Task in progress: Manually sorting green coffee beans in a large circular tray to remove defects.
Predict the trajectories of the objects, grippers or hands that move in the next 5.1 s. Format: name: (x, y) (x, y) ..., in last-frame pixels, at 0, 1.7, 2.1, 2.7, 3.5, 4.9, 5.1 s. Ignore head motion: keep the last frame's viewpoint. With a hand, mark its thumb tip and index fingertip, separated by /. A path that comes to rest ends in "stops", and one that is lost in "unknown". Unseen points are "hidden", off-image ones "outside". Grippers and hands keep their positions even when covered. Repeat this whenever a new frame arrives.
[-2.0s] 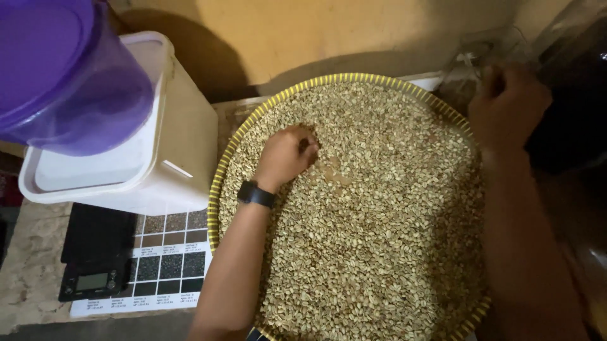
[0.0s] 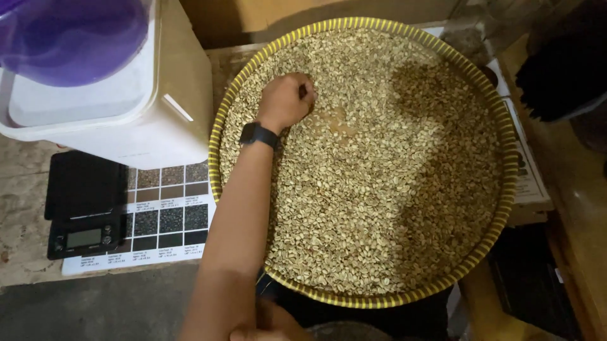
left hand: (305, 100)/(312, 101) (308, 97)/(310, 98) (307, 101)/(313, 99) (312, 116)/(315, 116) (311, 118)/(313, 114) (304, 116)/(310, 113) (306, 136)/(310, 137)

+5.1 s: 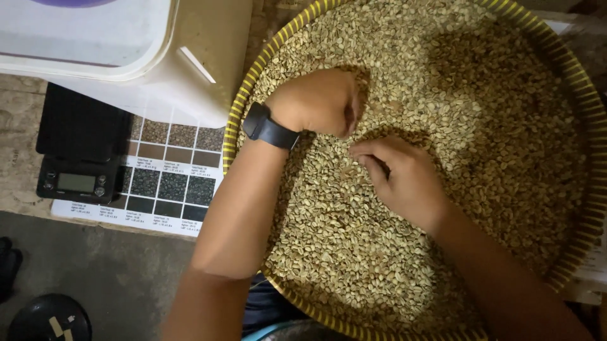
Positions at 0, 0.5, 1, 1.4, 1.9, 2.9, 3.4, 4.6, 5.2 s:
green coffee bean: hidden hidden hidden hidden hidden (375, 147) (396, 139) hidden hidden
left hand: (345, 131)/(349, 132) (331, 166)/(332, 151) (333, 159)/(333, 135) (331, 161)/(329, 141) (331, 155)/(331, 142) (353, 159)/(356, 154) (387, 145)/(391, 137) (358, 154)/(362, 148) (350, 175)/(351, 156)
right hand: (365, 157)/(355, 151) (382, 151)/(376, 149) (386, 147)/(385, 152) (385, 148)/(383, 150) (386, 148)/(382, 148) (387, 153)/(378, 149) (404, 139)/(398, 133) outside (454, 109)/(458, 99)

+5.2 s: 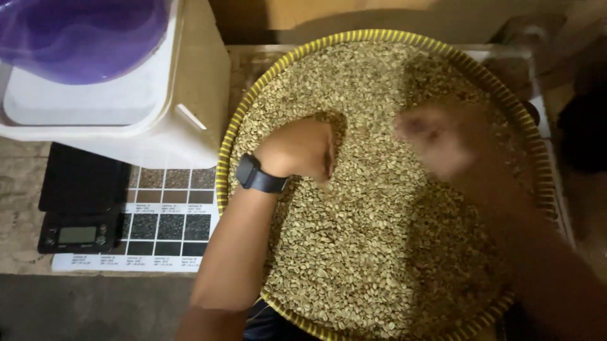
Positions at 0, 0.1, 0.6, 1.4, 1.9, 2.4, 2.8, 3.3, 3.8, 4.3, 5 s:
green coffee bean: hidden hidden hidden hidden (371, 133) (413, 117) (569, 28) hidden hidden hidden hidden
left hand: (327, 194)/(326, 178) (324, 182)/(330, 175) (326, 183)/(328, 165) (335, 159)/(337, 160) (365, 132)/(368, 133) (368, 135)/(362, 131) (347, 121)/(344, 120) (323, 105)/(324, 90) (323, 111)/(325, 101) (322, 111)/(324, 103) (369, 129)/(363, 84)
right hand: (400, 128)/(404, 121) (359, 172)/(356, 168) (344, 185)/(342, 182) (361, 164)/(362, 158) (379, 141)/(374, 132) (407, 116)/(408, 111) (588, 26)/(575, 32) (464, 86)/(466, 97) (369, 128)/(374, 130) (442, 78)/(450, 112) (497, 76)/(496, 68)

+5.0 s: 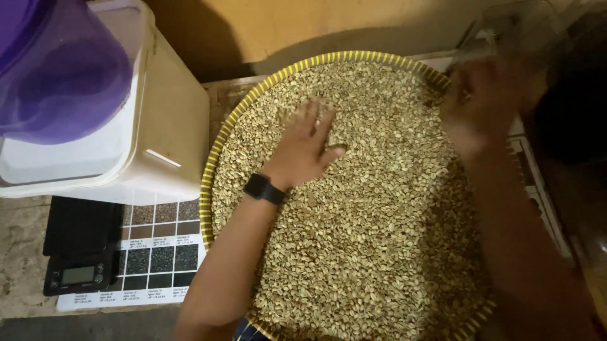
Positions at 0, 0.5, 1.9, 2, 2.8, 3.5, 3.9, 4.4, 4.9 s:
left hand: (344, 147)/(335, 105) (415, 254)/(421, 201) (403, 247)/(392, 240) (403, 248)/(394, 240) (387, 245)/(382, 243) (307, 143)/(311, 140) (312, 148)/(304, 142) (310, 149)/(305, 146) (303, 142)/(314, 137)
right hand: (460, 83)/(457, 75) (419, 99)/(421, 98) (332, 161)/(335, 165) (331, 164)/(334, 165) (347, 159)/(344, 165) (340, 165)/(348, 167) (342, 166)/(349, 166) (362, 137)/(358, 136) (442, 81)/(447, 76)

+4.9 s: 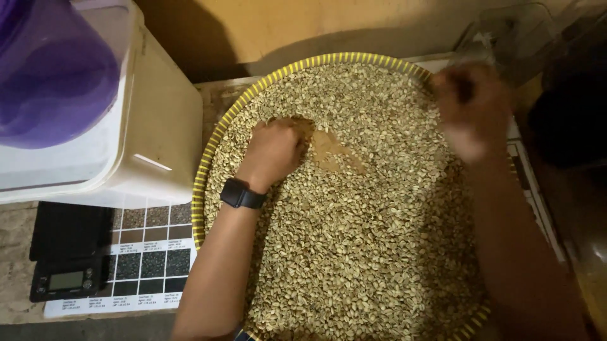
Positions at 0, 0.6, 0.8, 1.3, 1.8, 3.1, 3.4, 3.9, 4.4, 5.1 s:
green coffee bean: hidden hidden hidden (351, 136) (372, 119) hidden hidden hidden hidden hidden
left hand: (298, 144)/(309, 139) (307, 141)/(304, 135) (332, 132)/(328, 128) (348, 139)/(345, 135) (330, 123)/(330, 123) (309, 144)/(311, 144) (315, 143)/(310, 142) (323, 142)/(317, 139) (344, 140)/(345, 138) (310, 144)/(320, 143)
right hand: (440, 82)/(446, 77) (491, 68)/(492, 57) (382, 119)/(370, 113) (360, 139)/(349, 130) (383, 119)/(373, 115) (531, 44)/(527, 47) (468, 69)/(465, 71) (375, 123)/(371, 122) (357, 138)/(355, 138) (523, 58)/(526, 56)

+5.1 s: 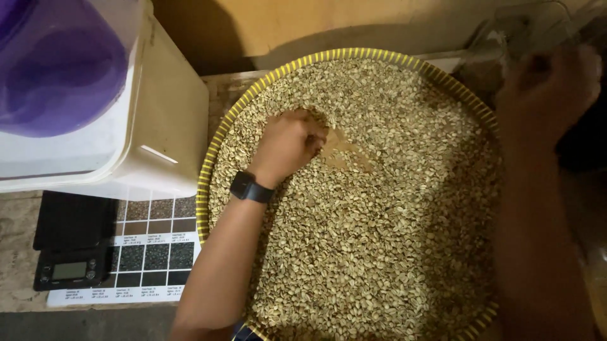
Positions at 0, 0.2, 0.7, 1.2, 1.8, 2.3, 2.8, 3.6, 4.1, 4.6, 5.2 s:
left hand: (316, 139)/(327, 139) (319, 144)/(326, 141) (321, 142)/(321, 144) (326, 149)/(320, 141) (360, 139)/(351, 135) (357, 134)/(350, 129) (293, 127)/(304, 130) (334, 149)/(335, 143) (359, 138)/(353, 134) (365, 139)/(361, 136) (354, 142)/(353, 135)
right hand: (537, 57)/(540, 55) (536, 52)/(540, 61) (516, 66)/(519, 59) (409, 100)/(411, 95) (369, 137)/(355, 131) (374, 132)/(363, 127) (543, 54)/(547, 47) (399, 109)/(396, 99) (366, 132)/(360, 135) (371, 137)/(367, 135) (541, 56)/(545, 48)

